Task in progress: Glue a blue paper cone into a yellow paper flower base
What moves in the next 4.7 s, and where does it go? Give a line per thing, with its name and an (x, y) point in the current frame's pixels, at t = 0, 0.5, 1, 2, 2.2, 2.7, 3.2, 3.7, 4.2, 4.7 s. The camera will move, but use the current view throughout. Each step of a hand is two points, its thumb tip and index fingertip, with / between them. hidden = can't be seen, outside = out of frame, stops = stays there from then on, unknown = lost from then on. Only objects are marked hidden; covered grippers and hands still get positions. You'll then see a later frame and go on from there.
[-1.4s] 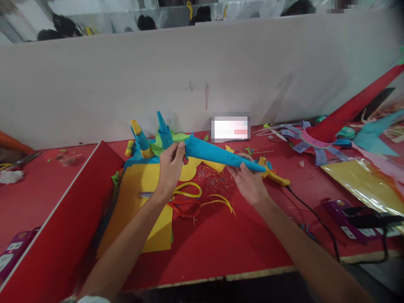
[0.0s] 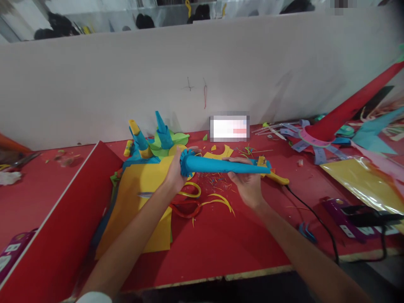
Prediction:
long blue paper cone with fringed end: (218, 166) (221, 184) (213, 188) (215, 189) (214, 189) (216, 187) (222, 181) (221, 182) (221, 186) (223, 185)
left hand: (179, 143)/(197, 149) (187, 153)/(193, 149) (196, 157)/(194, 157) (193, 157)/(192, 162) (193, 157)/(191, 162) (193, 156)/(191, 162) (204, 169)/(206, 166) (206, 171)/(208, 171) (207, 172)/(207, 174) (206, 173)/(206, 175)
right hand: (228, 173)/(232, 163) (221, 191)/(218, 180) (213, 197)/(203, 191) (210, 189)/(204, 173) (211, 187)/(204, 173) (211, 187)/(205, 173) (221, 182)/(212, 170) (220, 183)/(210, 172) (218, 186)/(207, 178) (219, 183)/(211, 175)

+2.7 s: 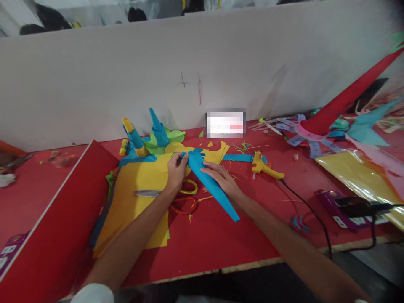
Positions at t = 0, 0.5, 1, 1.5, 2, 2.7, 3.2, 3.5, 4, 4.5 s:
long blue paper cone with fringed end: (211, 183) (217, 177) (216, 178) (216, 182) (218, 181) (228, 168) (223, 180) (224, 175) (234, 157) (228, 164)
left hand: (188, 153)/(187, 159) (199, 166)/(201, 163) (201, 168)/(203, 168) (202, 169)/(203, 171) (201, 169)/(202, 172) (198, 166)/(201, 164) (203, 171)/(205, 172) (196, 166)/(197, 169) (187, 155)/(186, 156) (191, 157)/(190, 165)
right hand: (207, 183)/(200, 170) (216, 178)/(206, 166) (215, 179)/(205, 168) (213, 182)/(202, 175) (214, 179)/(206, 171) (218, 168)/(218, 161) (211, 181)/(208, 172) (212, 177)/(212, 168) (239, 155)/(239, 148) (243, 151)/(237, 158)

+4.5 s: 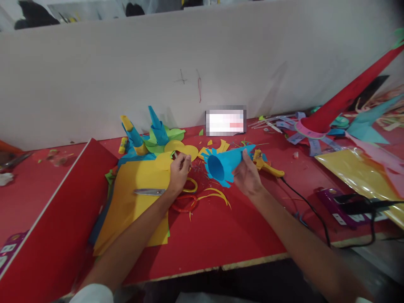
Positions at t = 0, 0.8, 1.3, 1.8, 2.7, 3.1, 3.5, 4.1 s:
left hand: (191, 155)/(190, 164) (199, 162)/(196, 165) (193, 157)/(198, 164) (193, 157)/(198, 165) (194, 157)/(191, 164) (195, 158)/(191, 163) (195, 157)/(191, 162) (191, 154)/(189, 159)

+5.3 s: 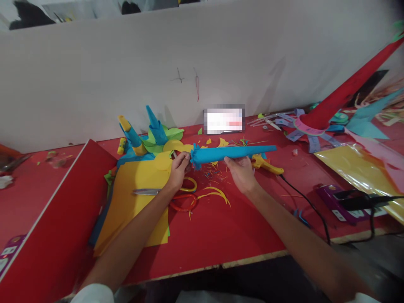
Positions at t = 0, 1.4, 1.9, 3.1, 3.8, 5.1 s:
long blue paper cone with fringed end: (227, 152) (227, 153) (228, 152) (219, 182) (214, 187) (226, 171)
left hand: (192, 155)/(189, 162) (194, 156)/(191, 164) (193, 156)/(192, 162) (195, 155)/(192, 152) (193, 155)/(191, 156) (191, 153)/(189, 160)
right hand: (224, 157)/(229, 146) (223, 157)/(229, 154) (227, 155)/(232, 155) (215, 179)/(208, 169) (211, 184)/(201, 177) (213, 174)/(216, 162)

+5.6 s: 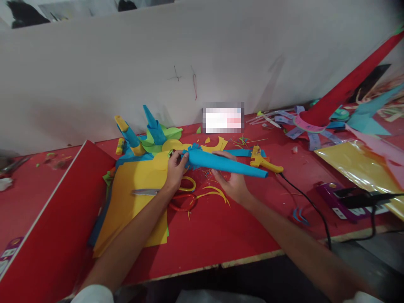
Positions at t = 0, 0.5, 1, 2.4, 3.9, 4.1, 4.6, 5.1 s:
long blue paper cone with fringed end: (223, 164) (227, 162) (226, 157) (222, 155) (218, 154) (217, 156) (216, 155) (218, 157)
left hand: (189, 153)/(187, 157) (192, 155)/(189, 155) (191, 154)/(188, 156) (185, 151)/(184, 161) (186, 151)/(183, 160) (184, 150)/(181, 161) (184, 150)/(180, 162) (184, 151)/(183, 159)
right hand: (213, 170)/(214, 154) (217, 165)/(222, 153) (219, 162)/(226, 150) (227, 157)/(229, 149) (223, 156)/(226, 147) (221, 160)/(224, 149) (222, 158)/(225, 150) (218, 162)/(223, 150)

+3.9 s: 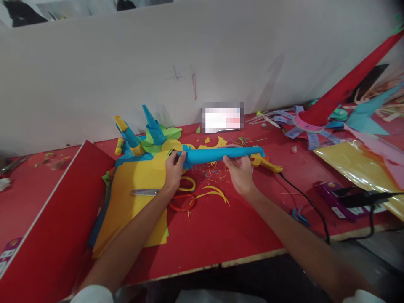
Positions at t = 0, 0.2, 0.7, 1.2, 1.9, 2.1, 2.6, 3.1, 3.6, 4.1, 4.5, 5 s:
left hand: (186, 151)/(182, 160) (184, 150)/(180, 161) (184, 150)/(180, 162) (184, 151)/(183, 159) (172, 146)/(188, 158) (168, 146)/(183, 159) (168, 145)/(184, 153) (177, 147)/(185, 153) (175, 145)/(187, 154) (185, 148)/(193, 152) (185, 149)/(191, 151) (188, 152)/(186, 160)
right hand: (223, 156)/(226, 146) (220, 160)/(223, 149) (221, 158)/(225, 150) (218, 162)/(223, 150) (233, 150)/(235, 148) (233, 149)/(236, 148) (233, 149)/(235, 149) (235, 147)/(237, 149) (236, 148)/(236, 149) (237, 147)/(237, 149) stops

